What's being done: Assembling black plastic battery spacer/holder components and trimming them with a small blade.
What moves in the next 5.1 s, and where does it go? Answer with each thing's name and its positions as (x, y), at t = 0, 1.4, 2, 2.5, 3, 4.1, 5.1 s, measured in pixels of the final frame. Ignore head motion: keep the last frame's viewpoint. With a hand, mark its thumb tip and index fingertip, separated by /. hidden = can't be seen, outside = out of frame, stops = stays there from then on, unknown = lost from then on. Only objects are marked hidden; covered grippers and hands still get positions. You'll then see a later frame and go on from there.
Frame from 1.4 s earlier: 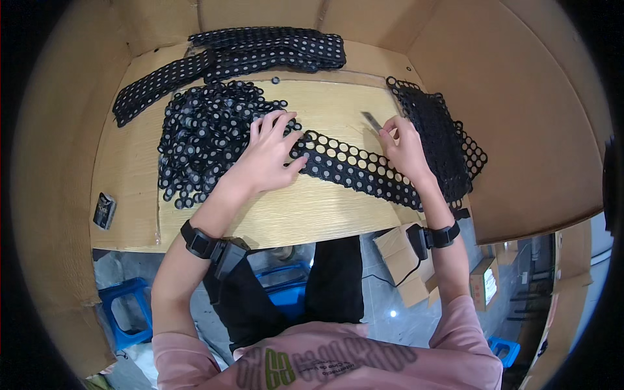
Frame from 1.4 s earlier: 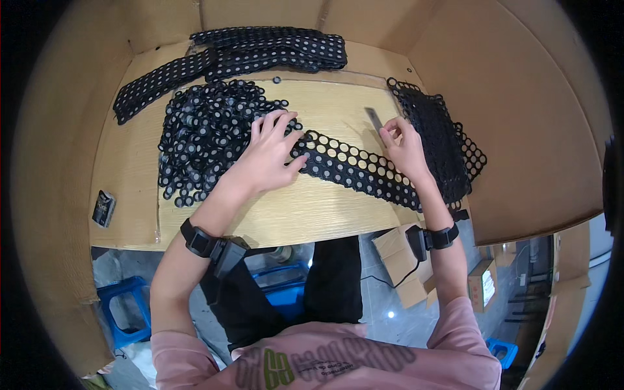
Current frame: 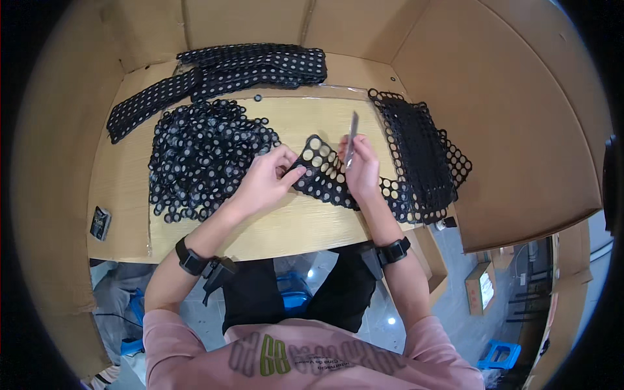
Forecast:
black perforated strip of rings: (343, 189) (337, 203) (328, 200) (329, 198) (324, 202) (344, 190) (343, 193)
small metal blade: (351, 139) (344, 177) (341, 177) (345, 175) (317, 191) (303, 215) (299, 213)
left hand: (299, 173)/(292, 167) (298, 197)/(299, 193) (276, 162)/(280, 152) (274, 194)/(271, 189) (271, 196)/(262, 188) (268, 192)/(257, 196) (269, 193)/(264, 195)
right hand: (358, 138)/(352, 139) (345, 168)/(342, 171) (341, 167)/(339, 170) (348, 162)/(343, 167) (311, 174)/(306, 183) (291, 206)/(298, 213) (287, 202)/(298, 208)

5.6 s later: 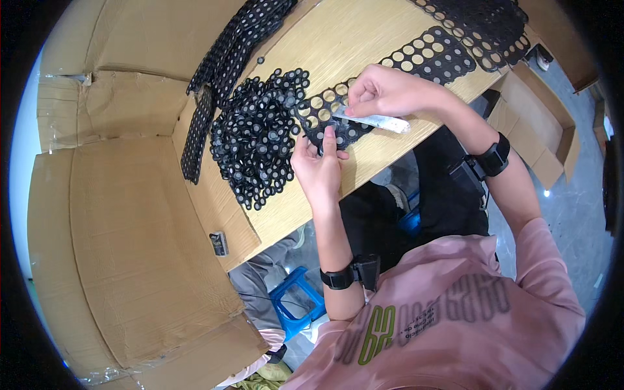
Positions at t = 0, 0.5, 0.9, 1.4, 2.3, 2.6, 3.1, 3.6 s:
black perforated strip of rings: (388, 83) (387, 80) (388, 77) (389, 90) (384, 75) (383, 102) (377, 105) (375, 95)
small metal blade: (371, 120) (374, 125) (369, 130) (380, 111) (361, 119) (391, 103) (394, 101) (392, 111)
left hand: (331, 128)/(328, 131) (331, 129)/(321, 133) (334, 131)/(320, 133) (342, 120)/(340, 126) (345, 125)/(326, 118) (340, 122)/(336, 128) (349, 117)/(346, 117) (348, 119)/(342, 120)
right hand: (349, 116)/(359, 121) (356, 125)/(371, 128) (347, 123)/(367, 123) (356, 103)/(371, 110) (357, 115)/(376, 119) (365, 98)/(381, 106) (369, 95)/(378, 102) (372, 108)/(391, 112)

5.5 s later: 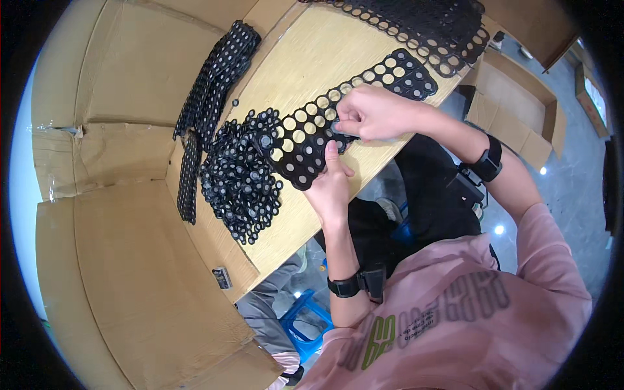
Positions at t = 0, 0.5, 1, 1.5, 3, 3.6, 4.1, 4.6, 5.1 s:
black perforated strip of rings: (333, 119) (351, 120) (341, 116) (342, 117) (329, 132) (339, 135) (333, 137) stops
small metal blade: (339, 129) (370, 105) (383, 115) (379, 125) (365, 104) (359, 119) (361, 122) (362, 126) (366, 132)
left hand: (334, 143)/(327, 143) (344, 129)/(342, 138) (339, 132)/(336, 132) (340, 136)/(331, 136) (346, 131)/(352, 139) (318, 138)/(323, 137) (304, 143)/(316, 141) (304, 142)/(320, 142) (321, 142)/(322, 144)
right hand: (341, 128)/(360, 128) (344, 97)/(352, 107) (361, 112)/(369, 118) (360, 125)/(373, 127) (342, 93)/(352, 102) (334, 112)/(348, 117) (336, 120)/(352, 125) (338, 125)/(355, 125) (342, 131)/(362, 125)

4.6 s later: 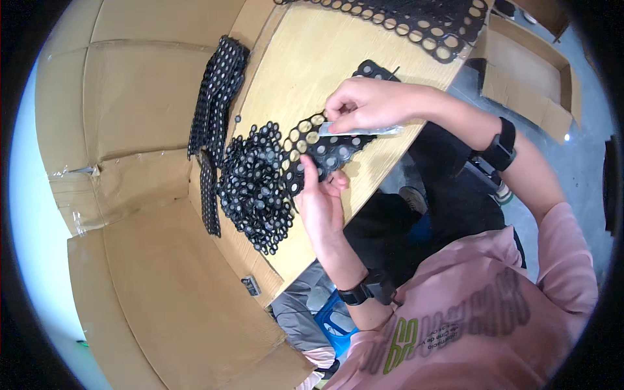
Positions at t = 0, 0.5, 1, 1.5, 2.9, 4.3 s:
black perforated strip of rings: (331, 146) (336, 147) (320, 146) (319, 142) (318, 142) (314, 144)
left hand: (304, 155)/(321, 151) (322, 152)/(325, 151) (322, 150)/(324, 148) (326, 152)/(319, 149) (337, 144)/(358, 162) (343, 137)/(335, 138)
right hand: (334, 133)/(352, 130) (341, 138)/(360, 128) (345, 142)/(363, 131) (340, 138)/(361, 128) (351, 125)/(372, 119) (352, 121)/(376, 116)

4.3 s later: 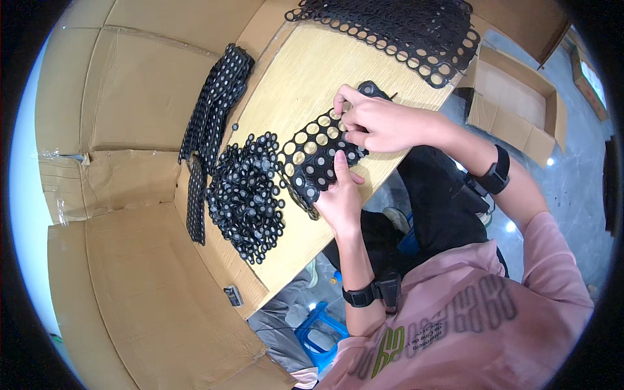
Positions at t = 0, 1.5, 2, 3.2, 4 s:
black perforated strip of rings: (312, 156) (316, 157) (324, 148) stops
small metal blade: (347, 138) (360, 132) (399, 112) (368, 125) (372, 129)
left hand: (340, 152)/(332, 152) (351, 147)/(349, 154) (371, 134)/(366, 142) (361, 141)/(362, 147) (359, 141)/(354, 140)
right hand: (350, 137)/(372, 133) (365, 130)/(380, 125) (370, 107)/(388, 114) (373, 124)/(389, 121) (378, 129)/(394, 126)

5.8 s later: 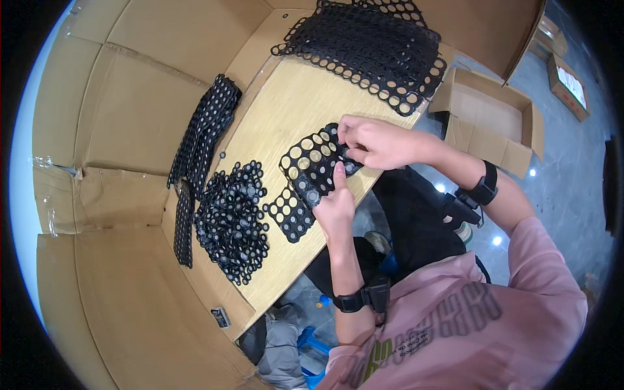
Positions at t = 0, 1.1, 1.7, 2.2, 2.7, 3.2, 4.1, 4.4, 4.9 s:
black perforated strip of rings: (304, 174) (320, 166) (324, 179) (315, 194) (298, 199) (286, 181) (282, 191) (289, 192) (288, 189)
small metal blade: (349, 155) (318, 118) stops
left hand: (337, 166)/(315, 160) (361, 138)/(379, 167) (365, 173)/(363, 168) (287, 218)/(278, 217) (260, 203)/(256, 199) (250, 194)/(250, 185) (260, 201)/(259, 195) (266, 201)/(263, 203) (249, 195)/(252, 196)
right hand: (354, 153)/(363, 153) (308, 106)/(308, 94) (312, 191)/(290, 171) (302, 201)/(289, 185) (269, 199)/(262, 192) (257, 182)/(253, 178) (262, 192)/(259, 189) (266, 197)/(259, 192) (266, 191)/(265, 186)

